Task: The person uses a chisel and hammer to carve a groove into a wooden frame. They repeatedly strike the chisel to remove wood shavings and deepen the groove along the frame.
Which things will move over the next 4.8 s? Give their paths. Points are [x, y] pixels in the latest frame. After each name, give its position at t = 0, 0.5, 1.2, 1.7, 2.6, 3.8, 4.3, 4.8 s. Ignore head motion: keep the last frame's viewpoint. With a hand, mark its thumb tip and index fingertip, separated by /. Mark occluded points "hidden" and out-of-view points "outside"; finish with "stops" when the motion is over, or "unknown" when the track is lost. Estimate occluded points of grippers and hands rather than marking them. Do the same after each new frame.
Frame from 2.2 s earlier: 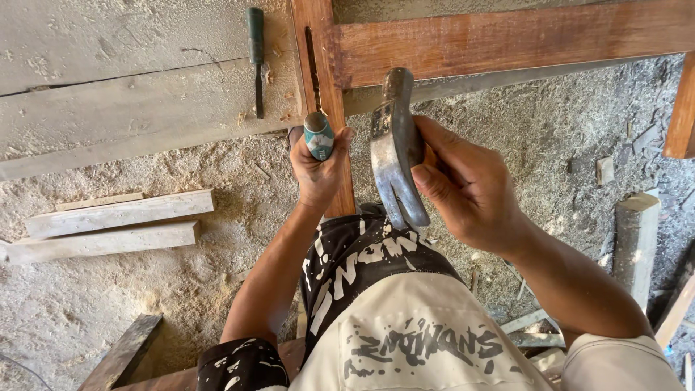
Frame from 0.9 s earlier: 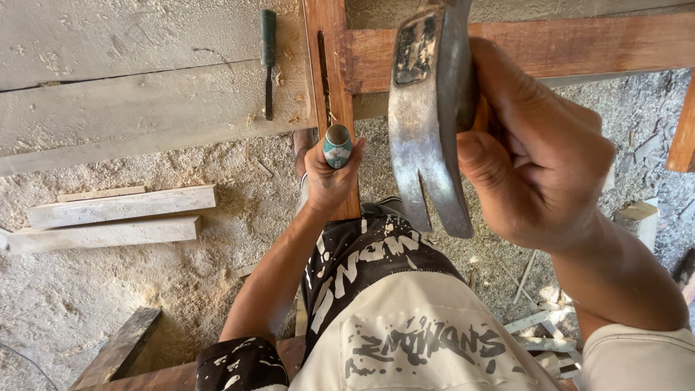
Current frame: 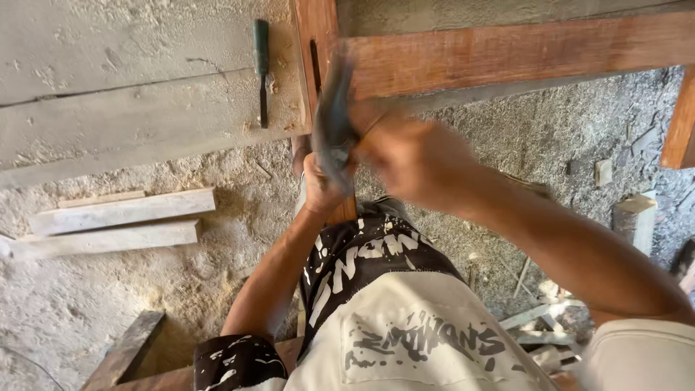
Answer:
claw hammer: [337, 122] [479, 105] [334, 109] [463, 147] [441, 155] [315, 119] [323, 116] [465, 139]
teal and white handled chisel: [339, 159] [311, 187] [333, 139] [277, 226] [328, 149] [325, 149] [320, 159] [315, 157]
left hand: [349, 163]/[346, 165] [339, 181]/[329, 184] [356, 146]/[349, 142] [313, 198]/[312, 211] [354, 159]/[348, 162] [342, 161]/[323, 143] [344, 150]/[340, 143] [339, 166]/[335, 167]
right hand: [362, 152]/[360, 142] [479, 105]/[463, 63] [355, 133]/[353, 108] [469, 154]/[450, 131] [455, 173]/[444, 134] [328, 122]/[319, 70] [349, 131]/[331, 94] [467, 150]/[457, 114]

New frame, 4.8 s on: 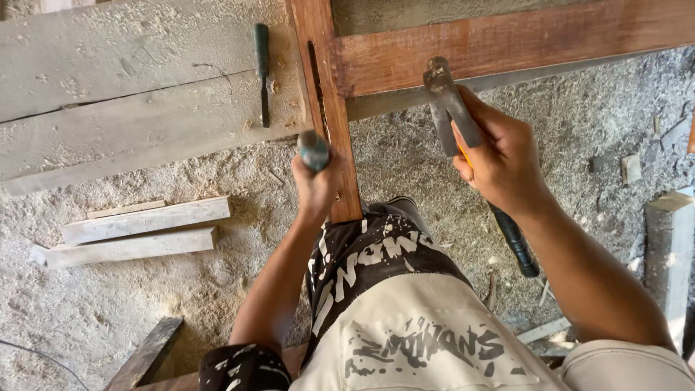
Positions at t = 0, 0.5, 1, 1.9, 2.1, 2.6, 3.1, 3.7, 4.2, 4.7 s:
claw hammer: [455, 117] [438, 121] [413, 115] [383, 111] [381, 110] [338, 98] [313, 104] [346, 37] [435, 95] [415, 100]
teal and white handled chisel: [314, 151] [309, 183] [320, 157] [321, 151] [318, 150] [322, 147] [327, 144] [322, 99] [274, 167] [302, 144]
left hand: [338, 159]/[334, 160] [339, 176]/[331, 178] [344, 162]/[337, 162] [343, 156]/[337, 156] [343, 157]/[335, 155] [331, 151]/[335, 148] [347, 150]/[328, 128] [342, 129]/[338, 129] [307, 163]/[298, 162] [329, 154]/[324, 149]
right hand: [457, 128]/[445, 93] [457, 133]/[441, 96] [433, 136]/[425, 93] [402, 143]/[403, 79] [399, 144]/[401, 78] [362, 133]/[361, 66] [342, 133]/[329, 86] [361, 58]/[356, 57] [444, 97]/[428, 77] [430, 117]/[419, 83]

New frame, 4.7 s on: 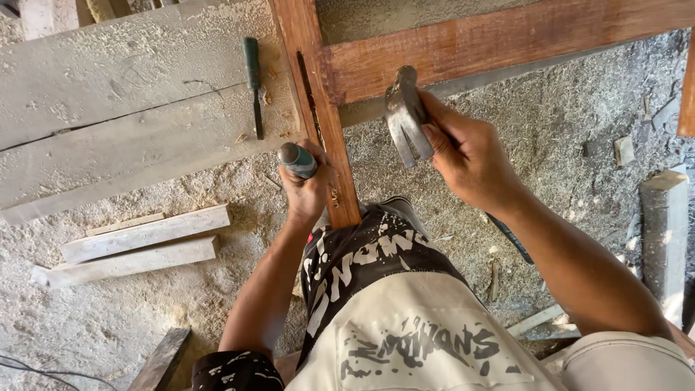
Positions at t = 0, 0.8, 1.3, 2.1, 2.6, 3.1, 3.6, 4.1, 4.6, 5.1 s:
claw hammer: [408, 115] [373, 117] [355, 112] [324, 96] [372, 70] [424, 102] [426, 119] [410, 120] [397, 123] [375, 119]
teal and white handled chisel: [299, 161] [309, 161] [318, 161] [325, 152] [335, 203] [316, 198] [312, 179] [300, 134] [312, 139] [311, 151]
left hand: [326, 168]/[321, 164] [336, 165]/[330, 161] [339, 171]/[333, 170] [345, 148]/[339, 142] [349, 205]/[351, 200] [340, 177]/[335, 177] [318, 177]/[305, 178] [332, 133]/[325, 143] [340, 138]/[332, 147] [339, 150]/[331, 157]
right hand: [424, 131]/[410, 98] [393, 138]/[386, 92] [382, 136]/[374, 73] [349, 110]/[336, 76] [397, 93]/[373, 68] [444, 122]/[434, 79] [448, 132]/[439, 90] [433, 139]/[422, 91] [419, 144]/[412, 91] [401, 143]/[389, 88]

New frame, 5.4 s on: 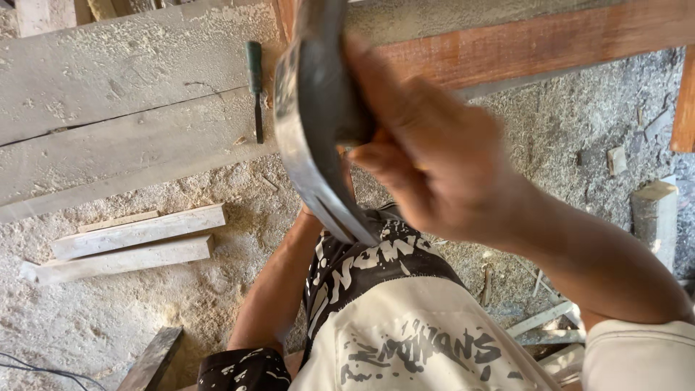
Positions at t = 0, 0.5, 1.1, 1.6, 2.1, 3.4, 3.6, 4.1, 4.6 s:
claw hammer: [324, 103] [306, 124] [413, 106] [394, 105] [383, 103] [363, 71] [420, 122] [475, 252] [482, 271]
teal and white handled chisel: [315, 154] [317, 158] [307, 226] [302, 145] [312, 133] [337, 201] [328, 268] [345, 200] [337, 176]
left hand: [315, 145]/[331, 142] [342, 152]/[337, 146] [329, 207]/[330, 222] [332, 151]/[324, 147] [339, 142]/[330, 139] [359, 187]/[346, 197] [340, 234]/[343, 236] [349, 200]/[342, 188] [340, 195]/[335, 183]
right hand: [346, 149]/[343, 68] [342, 152]/[311, 96] [435, 118]/[417, 83] [417, 124]/[404, 87] [403, 119]/[393, 79] [379, 76]/[362, 46] [434, 134]/[421, 107] [473, 239]/[463, 232] [483, 279]/[486, 257]

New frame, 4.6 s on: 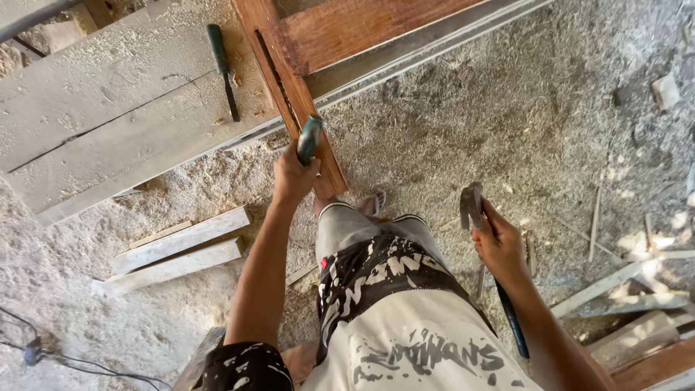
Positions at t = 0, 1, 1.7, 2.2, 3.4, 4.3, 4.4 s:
claw hammer: [476, 215] [460, 236] [350, 218] [312, 255] [297, 284] [278, 327] [275, 327]
teal and white handled chisel: [308, 142] [304, 146] [184, 100] [188, 92] hidden [210, 156] [210, 156]
dark green handled chisel: [223, 70] [223, 70] [223, 70] [223, 70] [278, 204] [258, 140] [263, 134]
left hand: [316, 162]/[308, 150] [312, 167]/[303, 156] [171, 112]/[171, 97] [165, 88]/[186, 79] [302, 240]/[323, 240] [250, 146]/[266, 154] [254, 144]/[272, 148]
right hand: [477, 223]/[479, 200] [465, 241]/[467, 219] [345, 219]/[355, 210] [301, 261]/[325, 253] [269, 274]/[292, 285] [275, 298]/[280, 309] [272, 299]/[276, 310]

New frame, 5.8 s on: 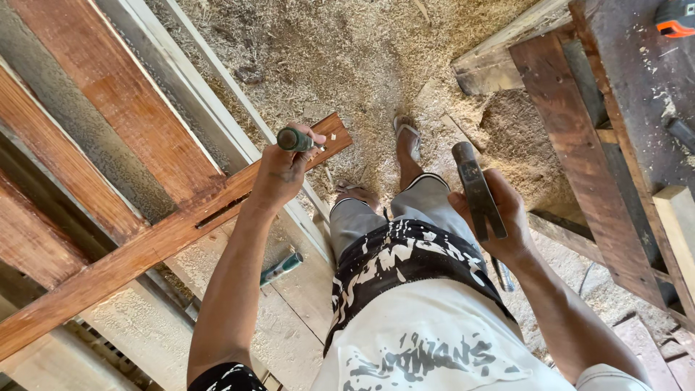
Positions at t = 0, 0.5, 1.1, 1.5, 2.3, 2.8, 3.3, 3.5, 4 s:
claw hammer: [478, 193] [473, 195] [331, 160] [361, 168] [407, 126] [483, 159] [474, 155] stops
dark green handled chisel: [296, 140] [301, 144] [311, 148] [316, 150] [319, 151] [314, 172] [298, 146] stops
left hand: [312, 148]/[315, 139] [315, 147]/[316, 141] [323, 159]/[332, 141] [324, 159]/[331, 143] [318, 148]/[324, 142] [319, 157]/[323, 152] [311, 151]/[318, 140] [304, 154]/[316, 141] [311, 150]/[318, 141]
right hand: [452, 199]/[472, 199] [449, 203]/[469, 201] [357, 176]/[347, 134] [368, 189]/[363, 140] [422, 142]/[416, 102] [488, 168]/[491, 143] [479, 166]/[480, 142] stops

